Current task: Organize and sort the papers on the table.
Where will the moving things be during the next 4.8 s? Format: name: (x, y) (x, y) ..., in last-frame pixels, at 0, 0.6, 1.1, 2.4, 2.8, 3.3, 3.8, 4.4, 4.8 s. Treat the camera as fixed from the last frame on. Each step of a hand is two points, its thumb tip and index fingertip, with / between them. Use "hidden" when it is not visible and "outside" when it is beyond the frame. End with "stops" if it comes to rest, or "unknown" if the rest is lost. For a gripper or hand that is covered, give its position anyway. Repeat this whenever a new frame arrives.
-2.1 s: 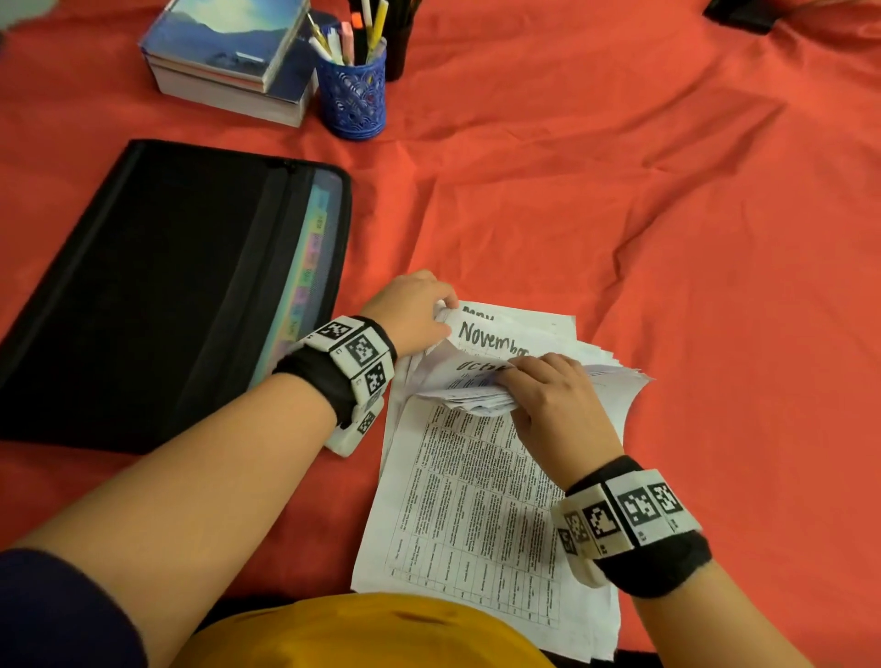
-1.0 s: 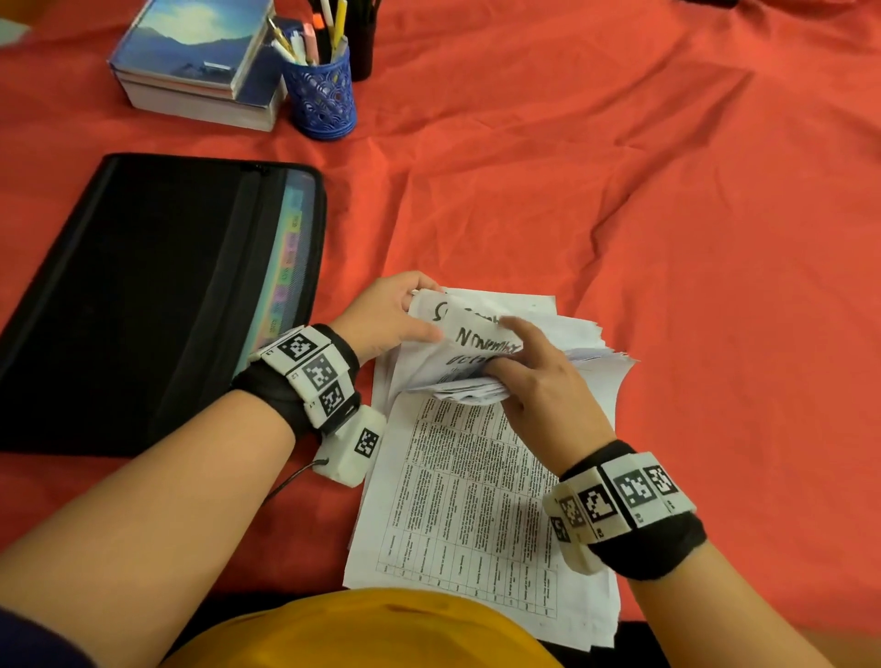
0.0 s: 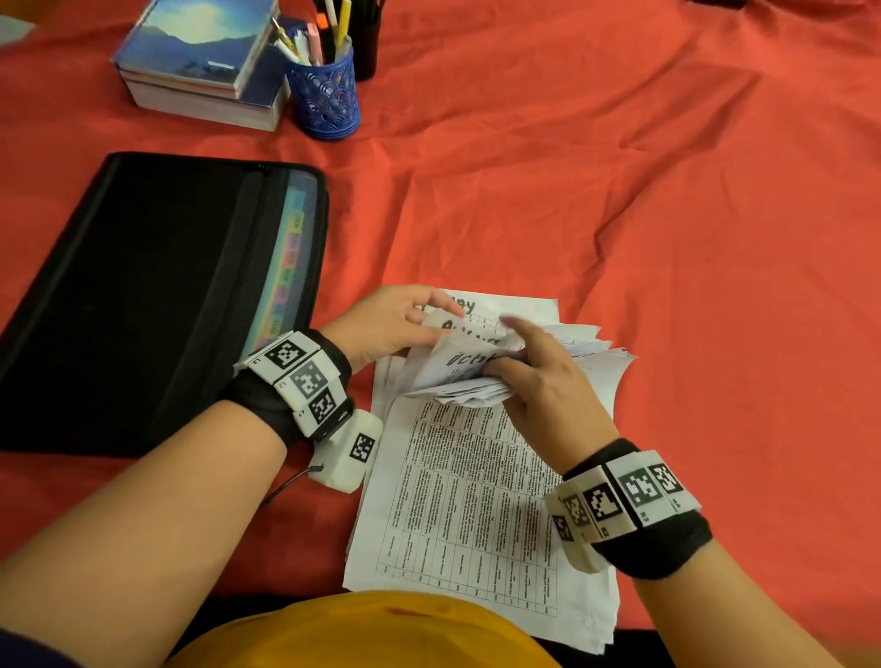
stack of printed papers: (489, 468) (489, 469) (489, 470) (534, 536) (504, 479) (474, 469) (476, 462) (480, 464) (485, 468)
sheet labeled May: (496, 310) (499, 338) hidden (412, 272) (418, 387) hidden hidden hidden hidden
left hand: (453, 334)/(463, 317) (432, 343)/(428, 339) (437, 371)/(446, 359) (295, 194)/(307, 197) (426, 327)/(428, 358) (418, 343)/(426, 349) (430, 348)/(437, 333) (431, 336)/(430, 337) (446, 346)/(443, 322)
right hand: (506, 375)/(488, 374) (511, 390)/(489, 385) (520, 386)/(496, 387) (637, 433)/(606, 393) (526, 368)/(518, 334) (495, 353)/(488, 332) (515, 382)/(495, 368) (518, 394)/(492, 381) (526, 394)/(501, 377)

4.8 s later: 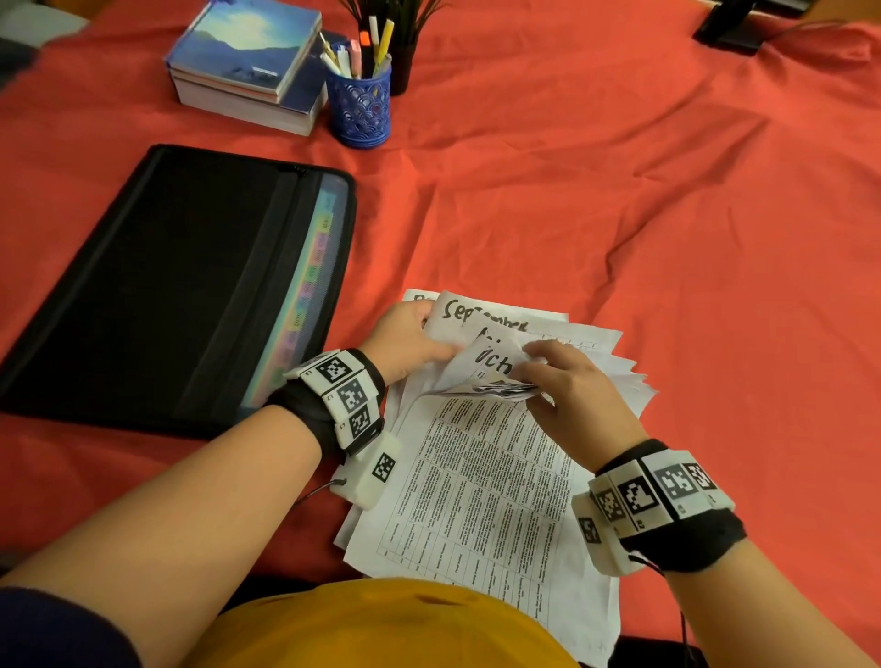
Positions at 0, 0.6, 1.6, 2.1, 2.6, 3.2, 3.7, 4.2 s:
left hand: (462, 350)/(461, 326) (452, 343)/(460, 314) (424, 307)/(428, 311) (440, 338)/(432, 323) (452, 332)/(459, 343) (468, 339)/(479, 355) (452, 347)/(458, 339) (467, 342)/(467, 328)

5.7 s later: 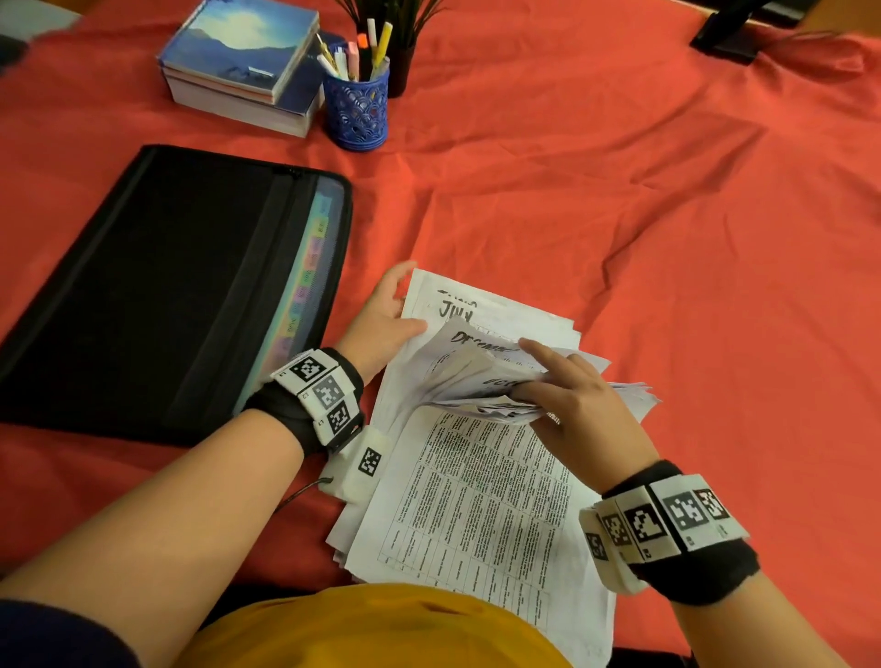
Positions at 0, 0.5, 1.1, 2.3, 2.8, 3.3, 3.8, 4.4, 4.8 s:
stack of printed papers: (490, 471) (491, 473) (492, 474) (504, 506) (523, 483) (493, 461) stops
sheet labeled May: hidden hidden (492, 340) (340, 161) (447, 360) hidden hidden hidden hidden
left hand: (424, 326)/(420, 265) (449, 316)/(459, 326) (443, 353)/(449, 342) (179, 2)/outside (454, 296)/(466, 325) (453, 360)/(462, 345) (427, 310)/(417, 292) (449, 334)/(441, 303) (429, 319)/(440, 303)
right hand: (543, 416)/(516, 403) (543, 418)/(513, 404) (536, 406)/(510, 395) (583, 402)/(563, 396) (581, 358)/(549, 318) (512, 358)/(509, 308) (527, 400)/(511, 365) (523, 386)/(508, 373) (535, 399)/(501, 384)

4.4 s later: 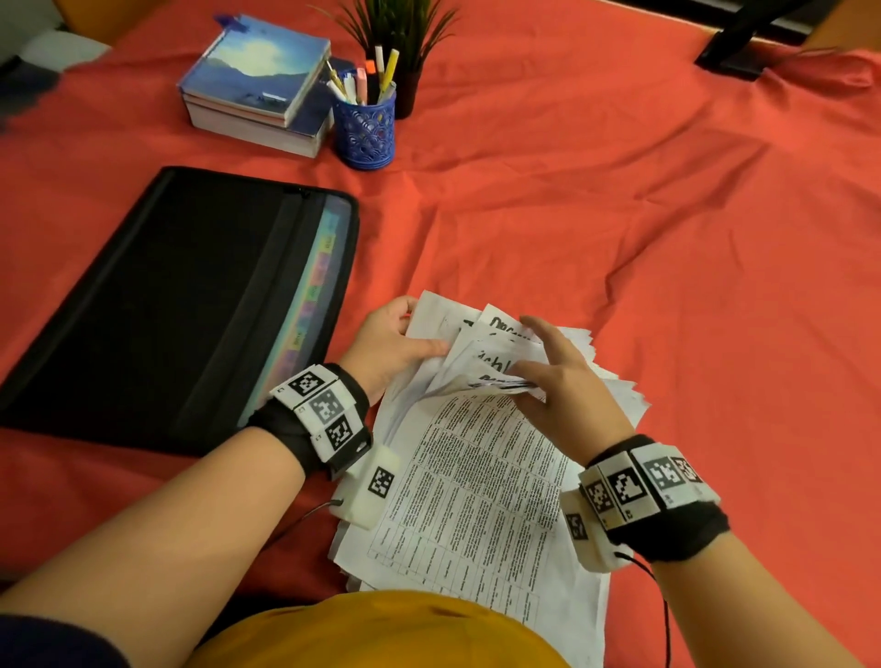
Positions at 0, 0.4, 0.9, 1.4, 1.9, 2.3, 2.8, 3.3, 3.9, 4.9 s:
stack of printed papers: (485, 475) (488, 479) (487, 479) (487, 480) (483, 486) (486, 489) (488, 499) (488, 487) (528, 532) (474, 488)
sheet labeled June: hidden hidden hidden (475, 355) (478, 354) (497, 361) (491, 346) (254, 125) (464, 353) hidden
left hand: (449, 349)/(441, 318) (430, 334)/(441, 318) (439, 340)/(437, 316) (430, 338)/(418, 292) (431, 364)/(418, 331) (440, 381)/(441, 357) (430, 322)/(429, 317) (136, 58)/(141, 75) (437, 329)/(433, 330) (434, 339)/(432, 333)
right hand: (523, 401)/(507, 387) (533, 414)/(499, 398) (530, 411)/(504, 396) (537, 418)/(500, 409) (531, 430)/(503, 414) (538, 436)/(511, 420) (549, 425)/(515, 418) (536, 425)/(508, 405) (612, 428)/(603, 401) (526, 427)/(496, 422)

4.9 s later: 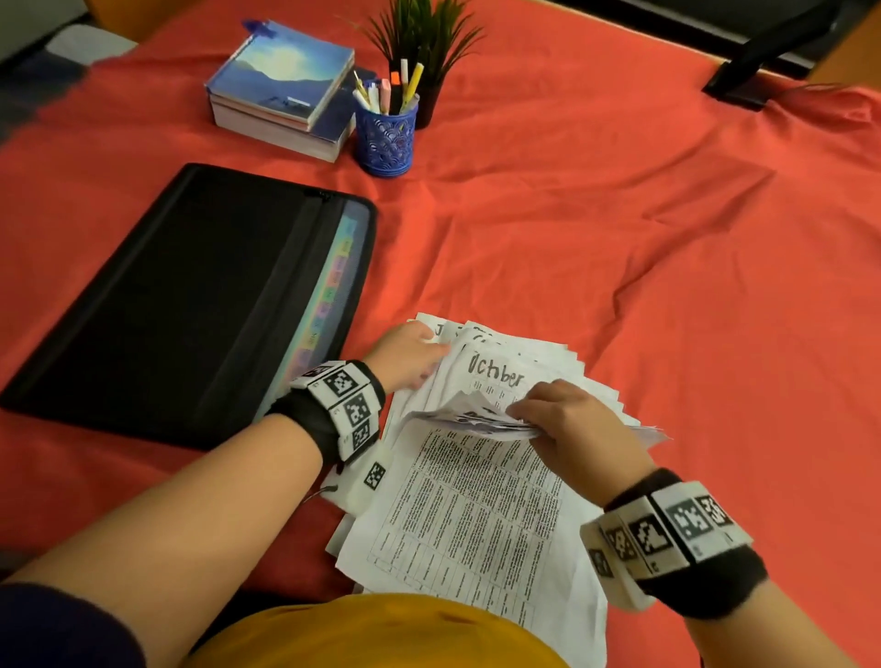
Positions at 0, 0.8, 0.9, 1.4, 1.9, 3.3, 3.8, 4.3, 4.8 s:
sheet labeled June with HR mark: hidden hidden hidden hidden (473, 335) (485, 352) (400, 237) (327, 86) (396, 122)
left hand: (449, 345)/(447, 339) (448, 343)/(442, 356) (447, 345)/(442, 357) (458, 360)/(459, 377) (453, 382)/(447, 388) (430, 379)/(458, 354) (337, 210)/(354, 159) (224, 77)/outside (299, 134)/(287, 57)
right hand: (538, 435)/(508, 429) (545, 430)/(525, 415) (550, 433)/(530, 414) (548, 438)/(515, 417) (554, 438)/(522, 414) (555, 433)/(522, 407) (547, 428)/(519, 406) (551, 438)/(521, 411) (584, 455)/(536, 425)

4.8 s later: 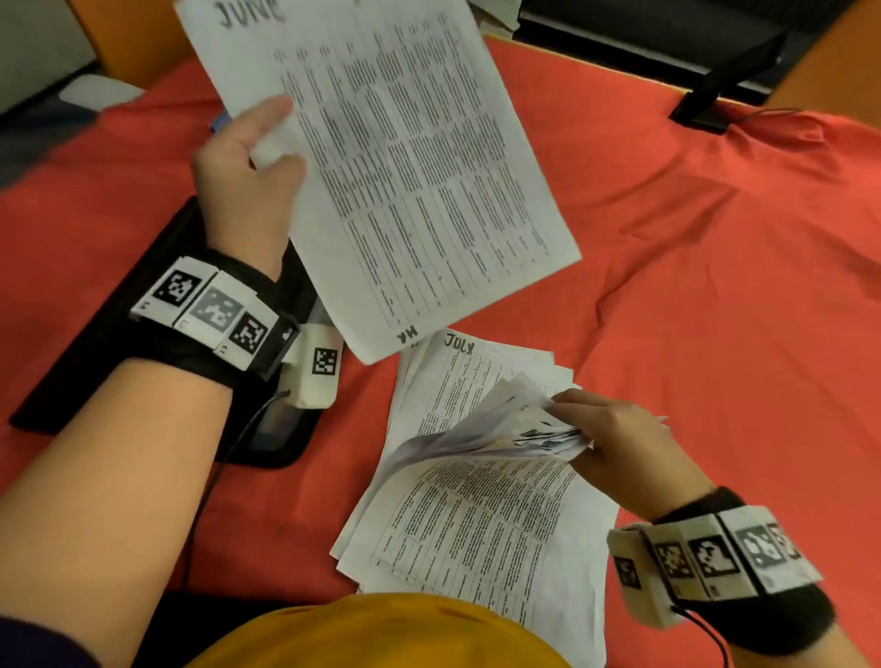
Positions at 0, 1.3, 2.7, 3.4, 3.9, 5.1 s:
stack of printed papers: (482, 496) hidden (493, 507) (467, 472) (526, 534) (484, 467)
sheet labeled June with HR mark: (385, 152) (476, 406) (501, 362) (361, 182) (408, 143) hidden
left hand: (300, 165)/(289, 100) (421, 385)/(441, 372) (427, 388)/(438, 382) (290, 176)/(282, 154) (361, 184)/(335, 139) (434, 398)/(414, 378)

